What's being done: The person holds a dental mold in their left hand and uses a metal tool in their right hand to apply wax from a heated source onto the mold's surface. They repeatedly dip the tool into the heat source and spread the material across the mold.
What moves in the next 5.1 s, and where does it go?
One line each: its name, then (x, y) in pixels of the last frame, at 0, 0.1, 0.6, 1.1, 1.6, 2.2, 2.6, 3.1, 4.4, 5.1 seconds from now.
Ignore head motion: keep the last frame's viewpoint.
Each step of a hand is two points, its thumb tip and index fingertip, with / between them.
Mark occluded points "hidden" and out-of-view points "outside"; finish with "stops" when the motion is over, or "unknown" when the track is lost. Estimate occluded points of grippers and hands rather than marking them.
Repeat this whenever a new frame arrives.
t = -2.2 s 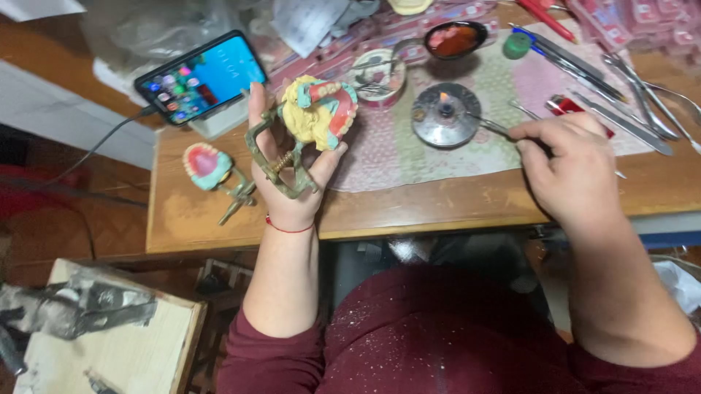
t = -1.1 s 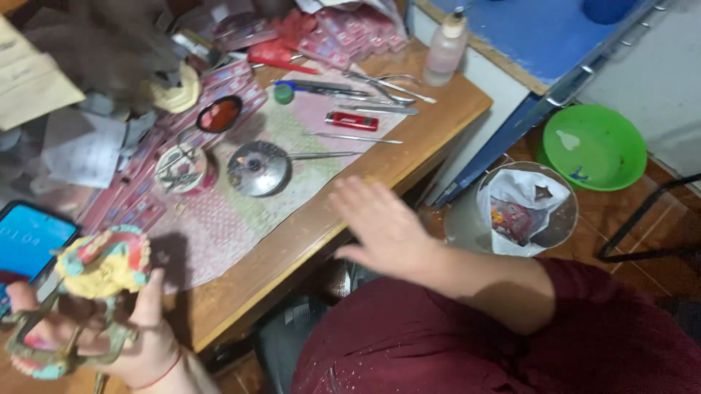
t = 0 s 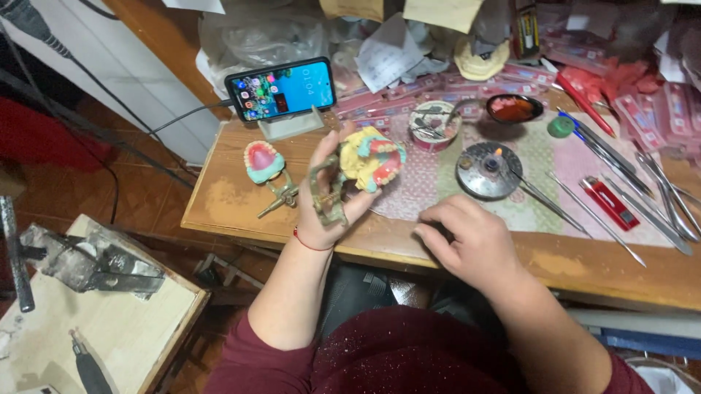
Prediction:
yellow lower denture mold on brass frame: (358, 170) (356, 167) (327, 177) (318, 199) (301, 205) (284, 208) (278, 209) (291, 213) (242, 219) (193, 209)
left hand: (379, 196)/(337, 135) (373, 193)/(330, 133) (351, 207)/(288, 136) (349, 219)/(266, 151) (331, 234)/(244, 165) (315, 234)/(222, 178) (311, 234)/(225, 178) (236, 182)/(282, 157) (290, 238)/(177, 191) (222, 226)/(175, 187)
right hand: (420, 229)/(427, 218) (420, 226)/(426, 215) (420, 219)/(423, 213) (426, 219)/(429, 213) (427, 217)/(429, 212) (428, 217)/(430, 211) (429, 216)/(431, 211) (429, 217)/(433, 211) (436, 212)/(442, 207) (362, 222)/(367, 214)

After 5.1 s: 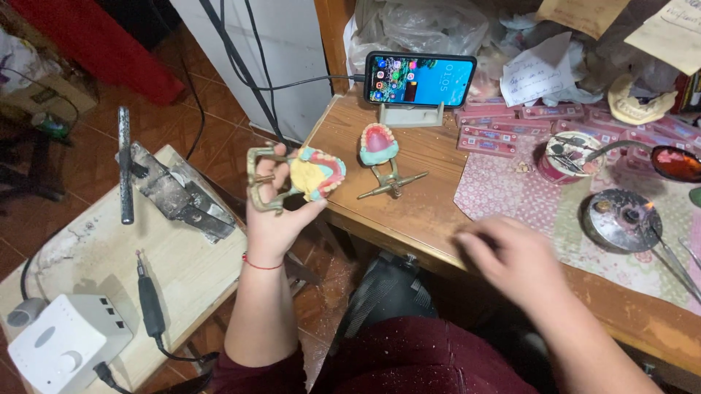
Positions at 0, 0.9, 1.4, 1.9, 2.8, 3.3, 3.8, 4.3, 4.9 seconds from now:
yellow lower denture mold on brass frame: (303, 176) (325, 169) (332, 168) stops
teal upper denture mold on brass hinge: (381, 156) (432, 180) (540, 253) (638, 374) (483, 214) (611, 223) (600, 215) (588, 213) (559, 193)
metal wax spatula: (677, 266) (677, 266) (677, 266) (677, 266) outside (686, 265) (676, 268) stops
left hand: (324, 201)/(288, 148) (339, 197)/(300, 152) (386, 274)/(362, 246) outside/(594, 340) (478, 261)/(456, 194) (566, 272)/(560, 202) (552, 262)/(557, 201) (541, 259)/(547, 200) (533, 241)/(522, 179)
right hand: (463, 240)/(467, 233) (450, 187)/(467, 198) (565, 238)/(570, 231) (592, 289)/(584, 260) outside outside/(690, 250) outside/(681, 250) outside/(682, 254) outside/(687, 252)

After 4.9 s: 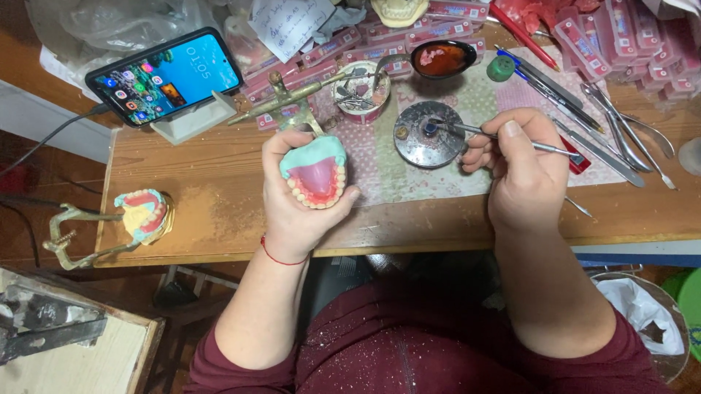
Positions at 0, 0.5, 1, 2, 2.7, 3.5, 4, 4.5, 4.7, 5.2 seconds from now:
teal upper denture mold on brass hinge: (310, 154) (342, 165) stops
left hand: (357, 193)/(305, 140) (373, 206)/(340, 150) stops

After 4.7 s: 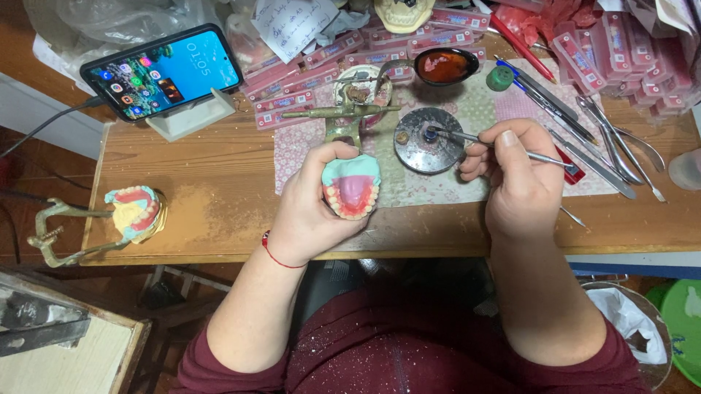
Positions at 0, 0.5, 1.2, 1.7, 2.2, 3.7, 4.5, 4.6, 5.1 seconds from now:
metal wax spatula: (503, 147) (503, 147) (504, 148) (503, 148) (504, 155) (446, 208) (450, 207) (448, 206) (447, 214)
right hand: (506, 135)/(492, 135) (506, 134)/(490, 136) (508, 135)/(490, 136) (509, 135)/(492, 136) (509, 146)/(484, 150) (446, 208)/(426, 205) (448, 208)/(428, 206) (449, 209)/(428, 205) (445, 219)/(424, 212)

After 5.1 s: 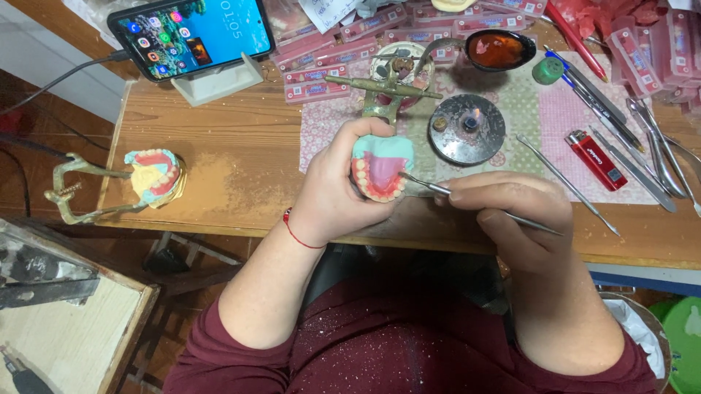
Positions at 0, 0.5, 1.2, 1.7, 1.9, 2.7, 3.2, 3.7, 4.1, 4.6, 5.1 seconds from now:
metal wax spatula: (483, 204) (480, 204) (485, 198) (491, 195) (496, 194) (505, 187) (544, 140) (544, 144) stops
right hand: (481, 209)/(458, 199) (480, 207)/(455, 194) (487, 200)/(462, 189) (491, 202)/(468, 195) (501, 196)/(480, 192) (521, 189)/(488, 189) (564, 127)/(527, 125) (555, 129)/(526, 128) (556, 130)/(527, 129) (559, 132)/(529, 132) (553, 137)/(531, 129)

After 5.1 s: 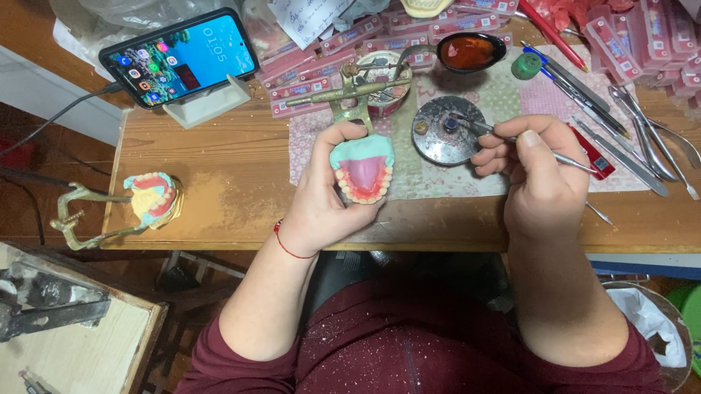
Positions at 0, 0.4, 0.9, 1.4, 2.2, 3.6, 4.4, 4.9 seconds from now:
teal upper denture mold on brass hinge: (360, 150) (336, 134) (342, 136) (355, 142) (359, 143) (362, 146) stops
metal wax spatula: (524, 143) (523, 143) (522, 143) (521, 144) (521, 143) (461, 199) stops
left hand: (381, 201)/(359, 132) (374, 189)/(336, 120) (378, 189)/(342, 123) (384, 193)/(356, 123) (384, 191)/(361, 127) (386, 190)/(363, 128) (383, 193)/(366, 130) (384, 192)/(369, 131)
right hand: (529, 134)/(508, 128) (530, 133)/(507, 127) (528, 132)/(505, 128) (527, 133)/(504, 128) (527, 133)/(505, 128) (463, 204)/(438, 195) stops

